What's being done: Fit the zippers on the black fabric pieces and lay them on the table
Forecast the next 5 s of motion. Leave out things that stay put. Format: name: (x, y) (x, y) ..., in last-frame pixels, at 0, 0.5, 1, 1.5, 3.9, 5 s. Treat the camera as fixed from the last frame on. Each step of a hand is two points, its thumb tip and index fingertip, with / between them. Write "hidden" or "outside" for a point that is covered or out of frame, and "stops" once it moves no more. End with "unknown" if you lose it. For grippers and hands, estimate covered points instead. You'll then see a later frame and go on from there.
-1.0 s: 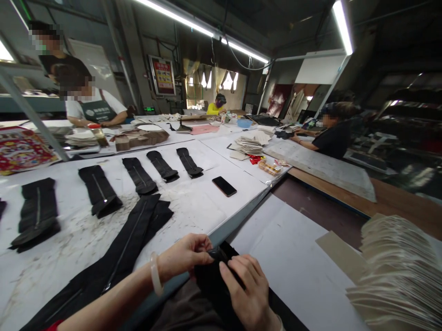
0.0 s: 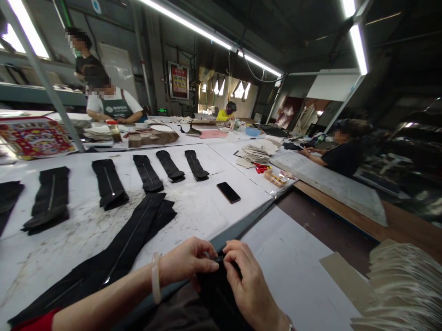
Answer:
black zippered fabric piece: (220, 292) (220, 297) (210, 291) (206, 287) (173, 326) (220, 306)
left hand: (222, 268)/(216, 264) (215, 271)/(210, 271) (204, 268)/(199, 269) (206, 258)/(196, 268) unknown
right hand: (230, 260)/(224, 265) (216, 266)/(217, 268) (210, 260)/(208, 270) (211, 251)/(209, 272) (190, 312)/(194, 313) (226, 276)/(230, 278)

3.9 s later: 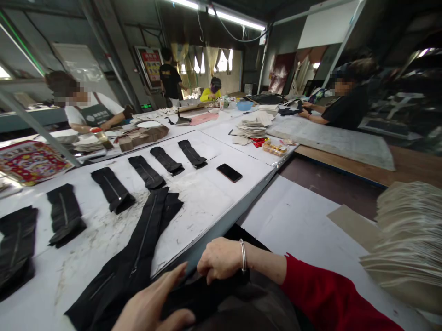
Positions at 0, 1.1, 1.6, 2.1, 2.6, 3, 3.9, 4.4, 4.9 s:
black zippered fabric piece: (197, 292) (234, 270) (237, 270) (234, 268) (234, 269) (233, 269) (225, 247) (221, 256) (219, 252)
right hand: (210, 280)/(213, 279) (236, 246)/(240, 247) (238, 245)/(242, 248) (243, 246)/(241, 235) (249, 245)/(242, 246) (243, 244)/(245, 247) (232, 236)/(236, 242) (225, 240)/(230, 246) (225, 240)/(231, 235)

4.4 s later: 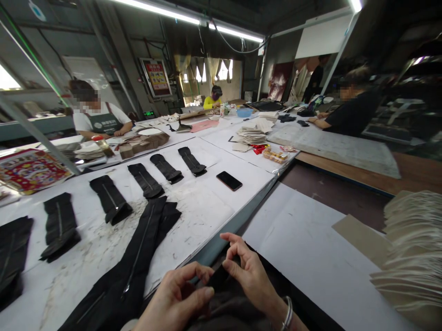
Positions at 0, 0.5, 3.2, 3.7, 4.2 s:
black zippered fabric piece: (218, 279) (216, 273) hidden hidden outside
left hand: (216, 288)/(209, 290) (213, 276)/(205, 286) unknown
right hand: (222, 259)/(228, 265) (223, 260)/(229, 253) unknown

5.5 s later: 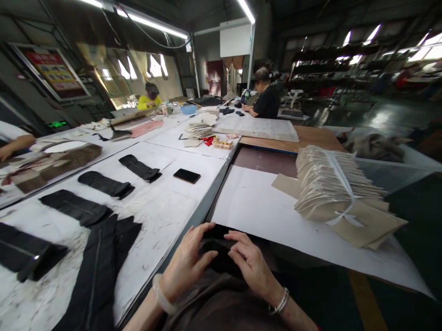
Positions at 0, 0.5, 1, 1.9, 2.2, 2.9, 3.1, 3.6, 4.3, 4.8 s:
black zippered fabric piece: (218, 252) (213, 251) (204, 257) (209, 260) (211, 259) (208, 249) (206, 249) (199, 247) (198, 249) (187, 257)
left hand: (213, 250)/(214, 227) (214, 249)/(210, 251) (213, 242)/(206, 248) (213, 247)/(209, 250) (211, 247)/(209, 253) (204, 243)/(203, 254) (205, 244)/(202, 257) (203, 244)/(199, 258) (192, 243)/(190, 256) (157, 242)/(156, 258)
right hand: (232, 250)/(230, 260) (229, 247)/(230, 257) (219, 254)/(207, 253) (217, 241)/(215, 247) (215, 245)/(213, 249) (208, 241)/(209, 250) (205, 243)/(206, 253) (205, 256)/(204, 254) (208, 249)/(207, 256) (225, 255)/(222, 257)

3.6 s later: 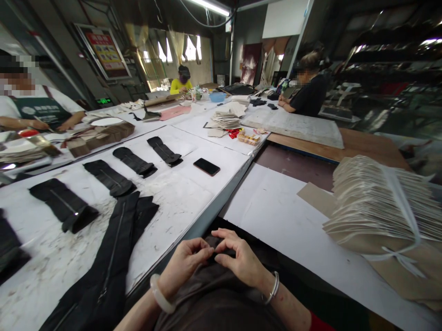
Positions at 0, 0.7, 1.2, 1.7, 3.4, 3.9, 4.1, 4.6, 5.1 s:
black zippered fabric piece: (213, 252) (211, 254) (208, 257) (38, 291) hidden hidden hidden (168, 210) (168, 210)
black zippered fabric piece: (164, 151) (164, 151) (164, 151) (164, 151) (167, 138) (210, 183) (259, 232) (267, 262) (272, 263)
left hand: (216, 247)/(209, 260) (205, 243)/(201, 255) (171, 236)/(167, 250) (78, 178)/(70, 164) (170, 133)/(169, 135) unknown
right hand: (216, 259)/(215, 257) (220, 252)/(218, 260) (235, 260)/(232, 261) (106, 273)/(123, 279) unknown

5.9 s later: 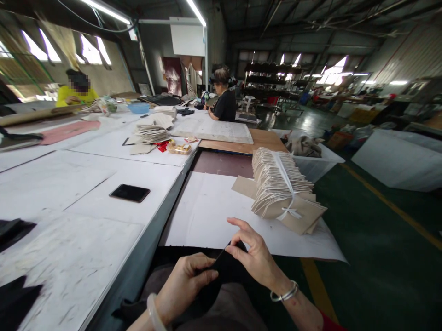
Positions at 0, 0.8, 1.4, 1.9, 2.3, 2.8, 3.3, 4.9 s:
black zippered fabric piece: (218, 276) (227, 265) (229, 259) (232, 260) (235, 262) (233, 257) (201, 254) (191, 248)
left hand: (220, 272)/(226, 271) (226, 252)/(220, 259) (228, 251)/(223, 260) (233, 255)/(235, 256) (239, 249)/(240, 253) (237, 247)/(234, 250) (212, 226)/(204, 230) (198, 219)/(202, 221)
right hand: (228, 247)/(231, 250) (231, 247)/(233, 243) (247, 242)/(240, 245) (245, 243)/(246, 248) (246, 248)/(248, 250) (238, 245)/(244, 240) (224, 231)/(223, 235) (217, 219)/(214, 224)

